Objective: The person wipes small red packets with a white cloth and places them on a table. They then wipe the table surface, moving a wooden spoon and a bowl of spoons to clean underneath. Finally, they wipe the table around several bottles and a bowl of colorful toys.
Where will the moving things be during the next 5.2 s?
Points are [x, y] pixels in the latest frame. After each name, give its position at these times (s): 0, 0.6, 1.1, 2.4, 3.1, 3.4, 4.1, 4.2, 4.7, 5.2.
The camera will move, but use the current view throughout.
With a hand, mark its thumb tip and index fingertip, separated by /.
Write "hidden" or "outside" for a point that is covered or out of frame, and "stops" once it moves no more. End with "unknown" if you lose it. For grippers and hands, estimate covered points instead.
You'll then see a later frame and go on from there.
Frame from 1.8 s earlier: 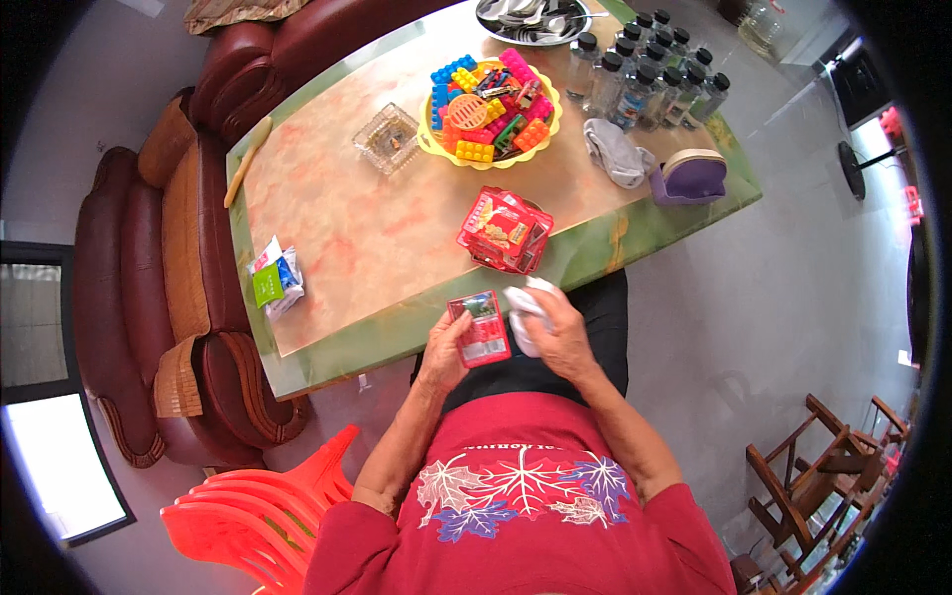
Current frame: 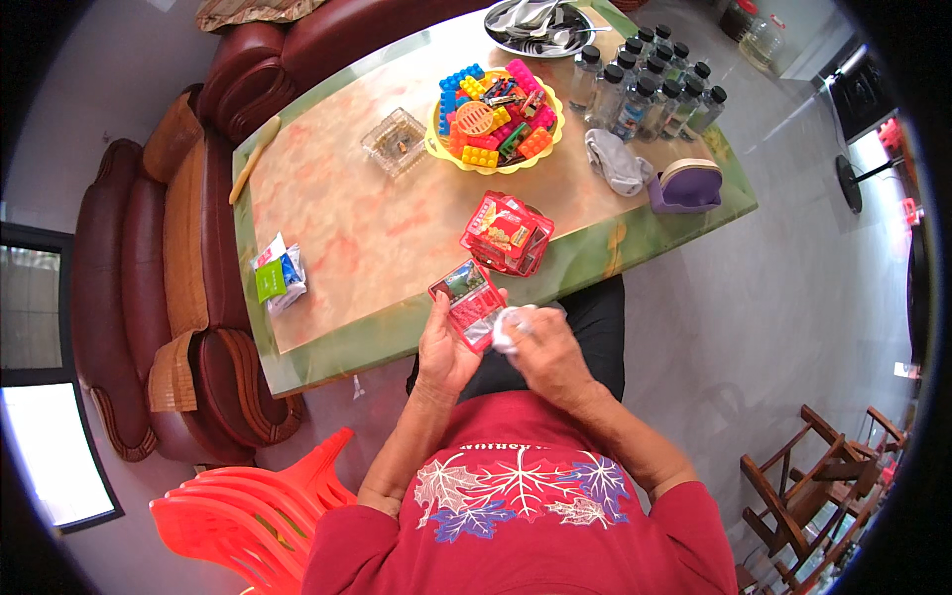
red snack packet: [470, 303] [476, 289] [482, 318] hidden [481, 296] [479, 327] [508, 282] [506, 253] [506, 239] [497, 232]
small white cloth: [509, 329] [486, 302] [485, 283] [474, 295] [486, 330] [517, 342] [540, 310] [536, 282] [565, 277] [532, 278]
left hand: [441, 292]/[475, 274] [447, 291]/[484, 277] [460, 296]/[494, 274] [448, 286]/[491, 269] [463, 296]/[489, 284] [459, 310]/[462, 293] [486, 273]/[488, 273] [482, 241]/[482, 240] [485, 228]/[468, 220] [490, 235]/[472, 224]
right hand: [518, 348]/[513, 323] [489, 322]/[485, 290] [487, 301]/[486, 261] [482, 321]/[476, 290] [495, 359]/[484, 324] [521, 364]/[514, 331] [537, 294]/[536, 293] [532, 265]/[533, 263] [563, 262]/[559, 260] [528, 273]/[522, 262]

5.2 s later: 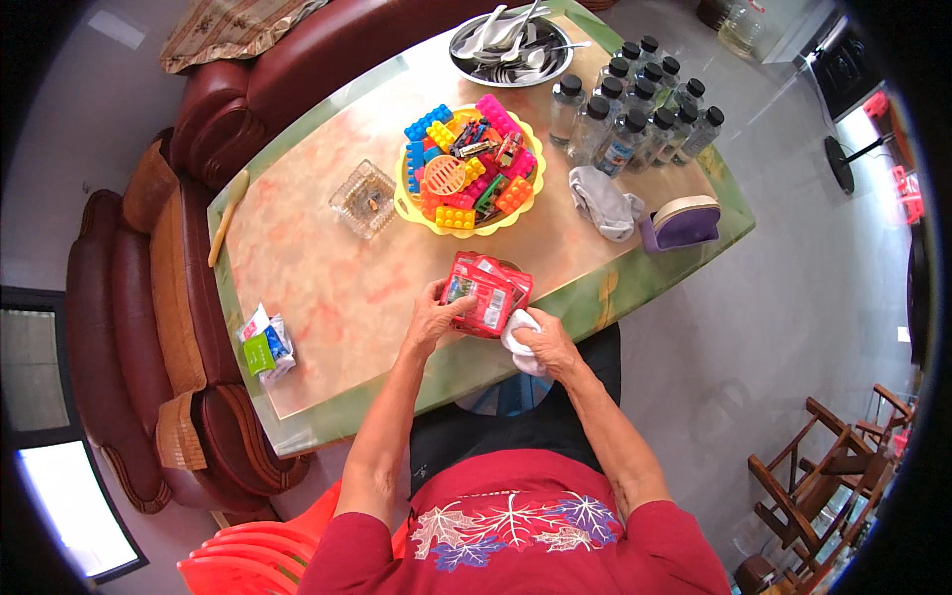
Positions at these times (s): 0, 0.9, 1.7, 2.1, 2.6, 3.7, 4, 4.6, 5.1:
red snack packet: [479, 300] [426, 263] stops
stack of red packets: [492, 293] [438, 267] stops
small white cloth: [521, 338] [507, 313] [520, 337] [589, 279] [567, 308] hidden hidden hidden hidden
large greyish-white cloth: [605, 202] [605, 202] [605, 202] [605, 202] [589, 204] [494, 329] [519, 315] [553, 234] [554, 231]
left hand: [473, 297]/[455, 280] [396, 263]/[377, 264] [526, 348]/[520, 330] [564, 277]/[553, 249] [601, 252]/[605, 225] [520, 360]/[515, 334] [541, 346]/[539, 331] [567, 275]/[565, 256] [567, 274]/[569, 255]
right hand: [516, 334]/[509, 320] [506, 304]/[501, 305] [523, 348]/[527, 332] [587, 299]/[592, 273] [571, 314]/[574, 289] [628, 411]/[629, 408] [652, 399]/[654, 396] [714, 405]/[713, 405] [722, 392]/[721, 393]

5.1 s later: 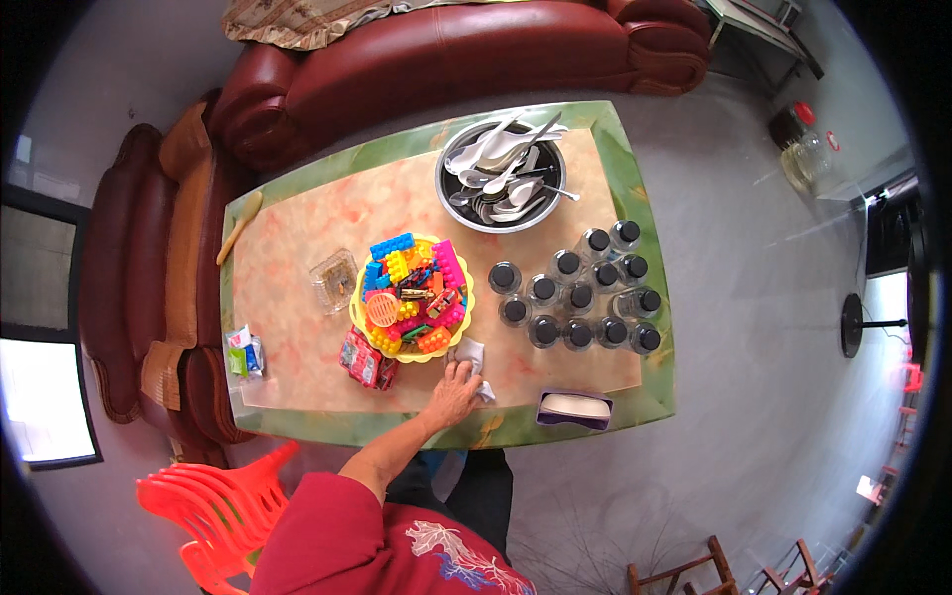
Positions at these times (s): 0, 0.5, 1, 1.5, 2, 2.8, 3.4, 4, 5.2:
large greyish-white cloth: [472, 363] [493, 342] [486, 350] [484, 355] [476, 365] [404, 402] [408, 402] [309, 328] [298, 332]
blue plastic stool: [436, 463] [436, 463] [436, 463] [436, 463] [436, 463] [408, 517] [383, 543] [393, 524] [393, 524]
left hand: [473, 395]/[479, 383] [492, 384]/[508, 361] [500, 392]/[501, 361] [508, 389]/[491, 363] [454, 450]/[434, 430] [439, 499]/[420, 486] [362, 519]/[338, 516] [339, 422]/[291, 410] [244, 369]/[241, 366]
right hand: [576, 526]/[579, 524] [579, 571]/[582, 568] [590, 559]/[593, 553] [588, 528]/[592, 528] [484, 399]/[485, 366] [420, 426]/[402, 409] [424, 426]/[402, 415] [321, 349]/[306, 337] [309, 351]/[294, 330]

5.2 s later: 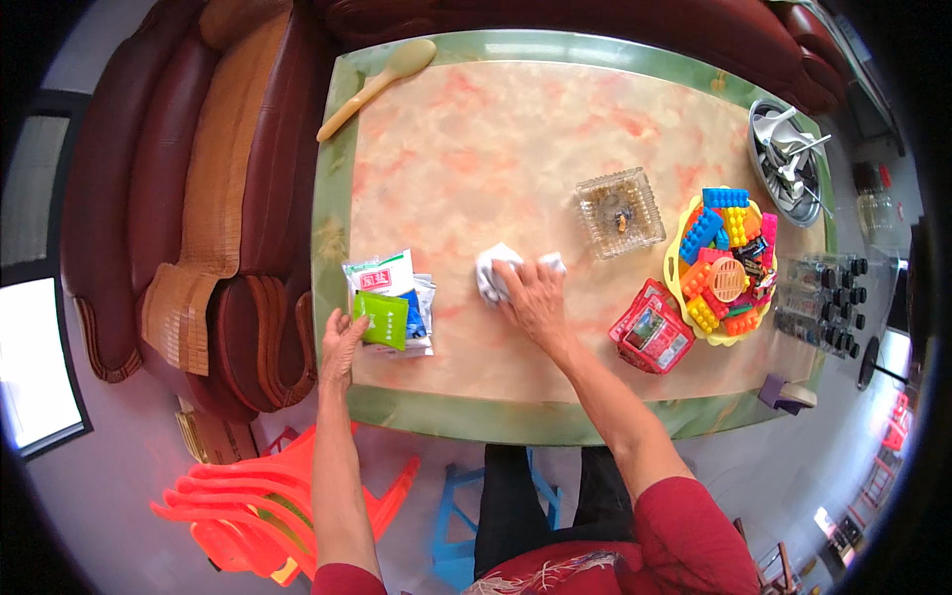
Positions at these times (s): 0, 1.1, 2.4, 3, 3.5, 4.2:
large greyish-white cloth: [506, 271] [522, 378] [478, 383] [473, 147] [374, 300] [344, 257]
pile of white, green and blue packets: [388, 305] [488, 274] [569, 271] stops
left hand: [363, 318]/[339, 308] [478, 290]/[454, 271] [363, 320]/[329, 309] [364, 312]/[329, 302] [358, 311]/[333, 301] [355, 318]/[331, 305]
right hand: [507, 300]/[497, 265] [509, 302]/[514, 295] [471, 404]/[445, 394] [463, 158]/[470, 127] [387, 312]/[356, 298] [356, 267]/[330, 249]

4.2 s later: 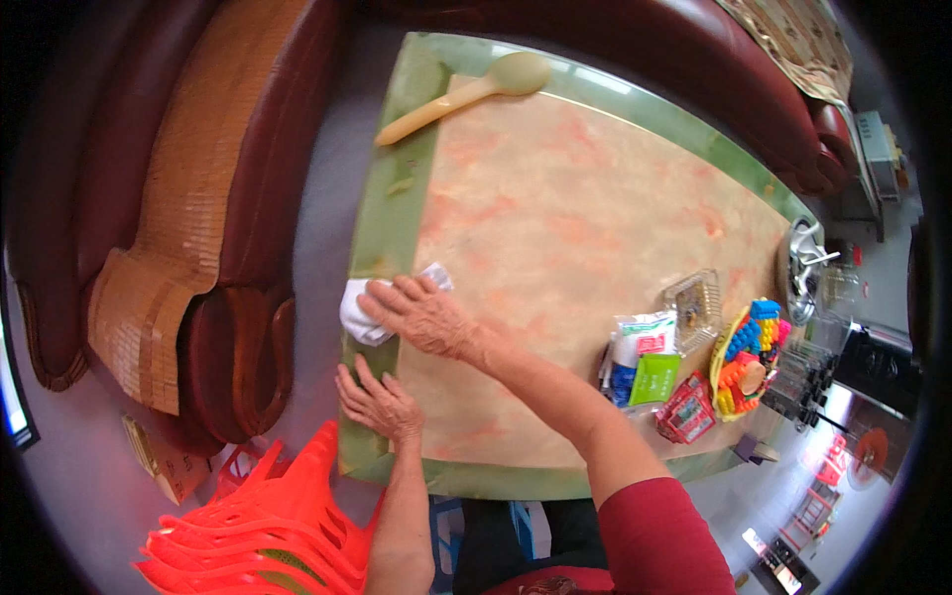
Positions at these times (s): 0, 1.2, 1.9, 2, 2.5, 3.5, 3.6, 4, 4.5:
large greyish-white cloth: [384, 305] [475, 385] [479, 368] [464, 368] [409, 406] [377, 428] [408, 453] [547, 466] [468, 287]
left hand: [385, 376]/[356, 358] [436, 391]/[424, 374] [409, 396]/[402, 378] [393, 398]/[380, 383] [347, 415]/[331, 413] [320, 425]/[306, 409] [317, 425]/[310, 409] [366, 409]/[325, 401] [382, 314]/[346, 290]
right hand: [398, 319]/[368, 294] [498, 381]/[483, 392] [555, 371]/[550, 362] [533, 376]/[538, 348] [428, 413]/[408, 406] [386, 449]/[367, 441] [420, 474]/[405, 466] [560, 475]/[551, 461] [472, 318]/[489, 281]

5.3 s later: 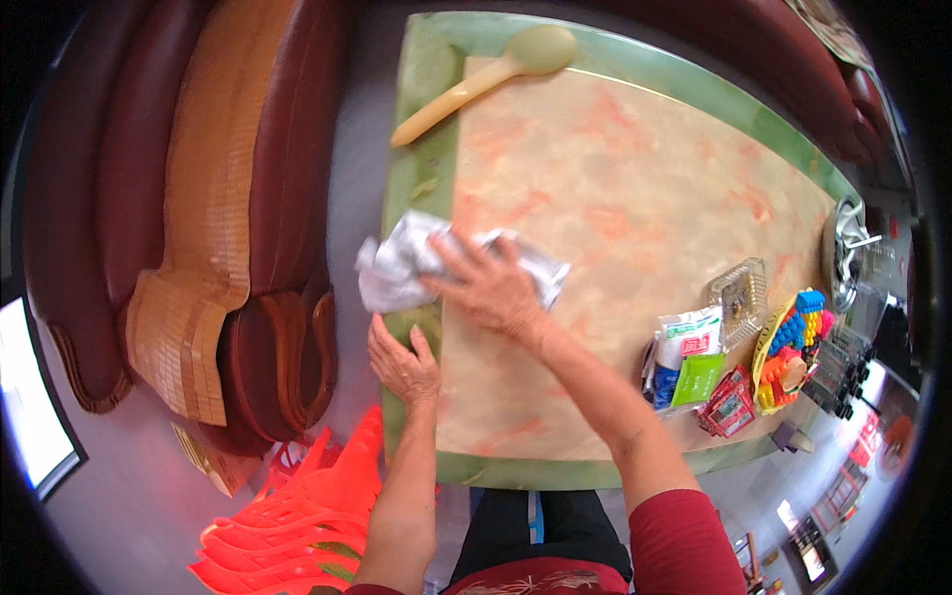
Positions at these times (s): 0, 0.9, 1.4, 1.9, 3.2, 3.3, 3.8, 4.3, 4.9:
large greyish-white cloth: [439, 265] [602, 206] [581, 225] [697, 191] [563, 277] [564, 276] [447, 298] [452, 241] [495, 219]
wooden spoon: [485, 79] [485, 79] [485, 79] [485, 79] [485, 79] [485, 79] [490, 100] [451, 240] [466, 242]
left hand: [417, 327]/[375, 314] [409, 332]/[370, 316] [427, 297]/[402, 267] [482, 241]/[478, 197] [448, 220]/[451, 181] [437, 176]/[435, 135] [436, 157]/[431, 136] [404, 301]/[406, 266] [419, 300]/[421, 266]
right hand: [456, 286]/[436, 268] [589, 238]/[615, 211] [560, 254]/[588, 224] [678, 200]/[708, 199] [518, 281]/[569, 254] [520, 260]/[574, 243] [421, 300]/[421, 280] [421, 241]/[422, 220] [468, 220]/[471, 199]

